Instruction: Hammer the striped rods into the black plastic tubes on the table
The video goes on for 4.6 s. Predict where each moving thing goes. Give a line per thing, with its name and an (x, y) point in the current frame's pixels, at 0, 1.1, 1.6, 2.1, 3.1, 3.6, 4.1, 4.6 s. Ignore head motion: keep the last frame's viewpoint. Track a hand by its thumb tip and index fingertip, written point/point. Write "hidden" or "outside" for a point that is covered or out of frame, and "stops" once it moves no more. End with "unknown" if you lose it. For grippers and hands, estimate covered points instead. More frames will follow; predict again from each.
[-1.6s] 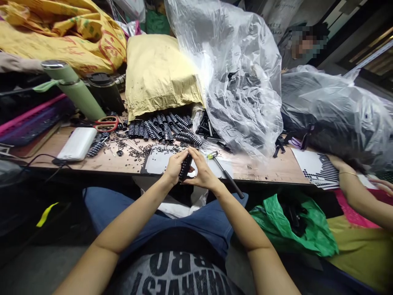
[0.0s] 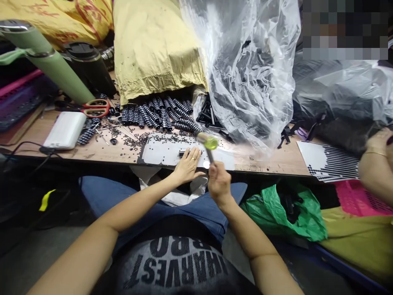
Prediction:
small hammer with yellow-green head: (213, 163) hidden (239, 169) (239, 169) (228, 160) (230, 152) (202, 162) (216, 153)
striped rod: hidden (191, 126) (189, 138) (186, 154) (189, 153) hidden hidden hidden
black plastic tube: hidden (209, 122) (201, 142) (192, 155) (198, 153) (196, 151) (185, 157) (199, 159)
left hand: (202, 171)/(201, 153) (193, 131)/(192, 123) unknown
right hand: (207, 164)/(205, 166) (214, 131)/(211, 130) (194, 154)/(205, 125) (184, 173)/(195, 136) (227, 161)/(226, 163) (230, 157)/(225, 163) (201, 166)/(198, 168) (218, 155)/(218, 160)

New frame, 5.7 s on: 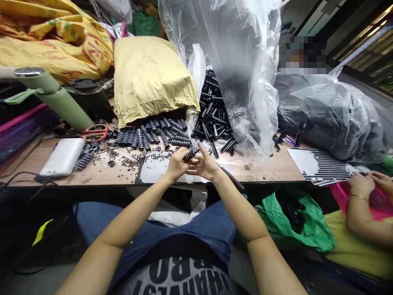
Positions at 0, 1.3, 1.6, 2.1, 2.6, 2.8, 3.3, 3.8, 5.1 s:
small hammer with yellow-green head: (227, 173) (227, 173) (227, 173) (226, 171) (214, 177) (202, 177) (216, 170) (220, 175) (220, 175)
striped rod: (190, 154) (191, 176) (188, 175) (185, 174) (182, 173) (181, 172) (184, 186) hidden hidden
black plastic tube: (198, 151) (193, 172) (197, 176) (193, 171) (193, 168) (187, 171) (185, 184) hidden hidden
striped rod: hidden hidden hidden hidden hidden hidden hidden (167, 137) (186, 172)
black plastic tube: hidden hidden hidden hidden hidden hidden hidden (211, 148) (190, 168)
left hand: (195, 155)/(191, 158) (198, 165)/(199, 162) (196, 176)/(198, 168) (189, 175)/(194, 169) (195, 176)/(196, 166) (201, 182)/(198, 166) (183, 158)/(182, 154) (172, 141)/(169, 135) (193, 158)/(195, 159)
right hand: (200, 143)/(190, 157) (186, 187)/(196, 158) (192, 185)/(201, 164) (221, 173)/(222, 174) (216, 182)/(214, 187) (204, 184)/(201, 186) (218, 173)/(219, 177) (216, 153)/(213, 153) (185, 183)/(191, 154)

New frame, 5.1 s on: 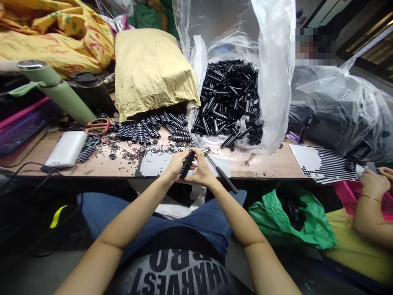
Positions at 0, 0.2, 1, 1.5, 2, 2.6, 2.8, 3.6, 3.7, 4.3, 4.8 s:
small hammer with yellow-green head: (219, 170) (219, 170) (211, 165) (207, 162) (214, 165) (224, 169) (224, 169) (224, 169) (224, 169) (220, 166) (189, 173)
black plastic tube: (189, 161) (191, 162) (187, 161) (193, 171) hidden hidden hidden hidden hidden hidden hidden
striped rod: hidden hidden hidden hidden (183, 138) (186, 147) (180, 158) (186, 166) hidden hidden hidden
black plastic tube: hidden hidden hidden hidden (200, 131) (191, 153) (191, 156) (189, 163) (191, 160) (192, 162) hidden
left hand: (192, 151)/(194, 153) (191, 164)/(193, 154) (193, 170)/(195, 159) (190, 163)/(191, 162) (188, 141)/(186, 140) (195, 150)/(191, 147) (186, 144)/(188, 144) (191, 155)/(194, 153) (192, 161)/(193, 153) (186, 166)/(194, 161) (195, 173)/(197, 161)
right hand: (184, 176)/(190, 148) (190, 171)/(195, 152) (208, 168)/(206, 170) (207, 164)/(208, 168) (203, 135)/(202, 135) (186, 166)/(191, 137) (184, 172)/(193, 138) (180, 176)/(191, 149) (183, 172)/(192, 150) (217, 169)/(214, 173) (192, 176)/(193, 180)

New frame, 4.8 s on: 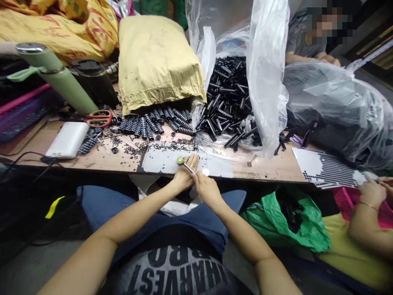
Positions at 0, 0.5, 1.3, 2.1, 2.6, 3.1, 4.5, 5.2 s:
small hammer with yellow-green head: (193, 172) (221, 162) (227, 171) (227, 171) (227, 171) (227, 171) (225, 169) (207, 162)
striped rod: hidden (182, 129) hidden (175, 153) (176, 148) (181, 163) hidden hidden
black plastic tube: hidden hidden (202, 149) (191, 162) (193, 164) (187, 163) (195, 161) (195, 160)
left hand: (197, 171)/(200, 159) (186, 136)/(186, 136) unknown
right hand: (195, 175)/(195, 178) (222, 161)/(223, 163) (201, 152)/(202, 152) (184, 174)/(191, 153) (184, 176)/(197, 150) (183, 180)/(187, 145) (225, 174)/(221, 175) (210, 169)/(208, 172)

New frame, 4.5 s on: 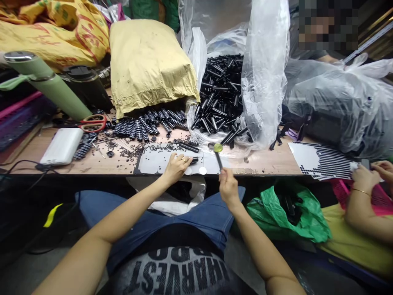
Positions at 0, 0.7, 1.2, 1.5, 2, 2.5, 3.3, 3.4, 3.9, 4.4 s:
small hammer with yellow-green head: (221, 166) (203, 160) (226, 159) (226, 161) (227, 164) stops
striped rod: hidden hidden (163, 118) (168, 128) (169, 141) (182, 149) (181, 155) (181, 156) (181, 159) (183, 162)
black plastic tube: hidden hidden hidden (209, 127) (204, 137) (190, 154) (204, 170) (204, 169) (205, 169) (192, 167)
left hand: (186, 164)/(193, 159) (192, 166)/(194, 160) (168, 125)/(160, 114) (173, 132)/(170, 125) (180, 141)/(177, 139) (189, 148)/(188, 148) (172, 162)/(172, 159) (176, 159)/(175, 157) (184, 148)/(186, 148) (186, 148)/(190, 147)
right hand: (221, 171)/(218, 172) (206, 166)/(205, 170) (216, 146)/(218, 144) (211, 134)/(211, 134) (212, 137)/(209, 132) (187, 167)/(192, 136) (199, 180)/(207, 155) (199, 179)/(207, 155) (198, 183)/(208, 155) (184, 187)/(196, 148)

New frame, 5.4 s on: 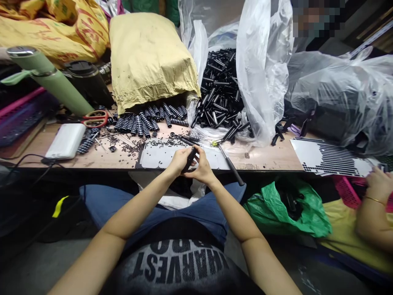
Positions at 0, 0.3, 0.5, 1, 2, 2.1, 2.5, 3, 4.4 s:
small hammer with yellow-green head: (228, 161) (229, 161) (228, 162) (215, 158) (225, 152) (225, 152) (225, 154) (225, 157) (224, 159)
striped rod: hidden hidden hidden hidden (142, 124) (149, 125) (174, 149) (178, 140) hidden
black plastic tube: hidden hidden hidden hidden hidden hidden (216, 125) (185, 146) (190, 154)
left hand: (194, 148)/(196, 152) (191, 160)/(198, 154) (187, 159)/(195, 153) (200, 170)/(198, 155) (149, 122)/(148, 120) (155, 124)/(154, 120) (176, 136)/(176, 134) (189, 142)/(183, 143) (186, 158)/(192, 152)
right hand: (182, 173)/(194, 145) (206, 163)/(214, 151) (227, 162)/(230, 164) (214, 171)/(210, 174) (219, 138)/(220, 135) (217, 129)/(218, 127) (212, 126)/(213, 125) (182, 159)/(185, 138) (209, 157)/(216, 148)

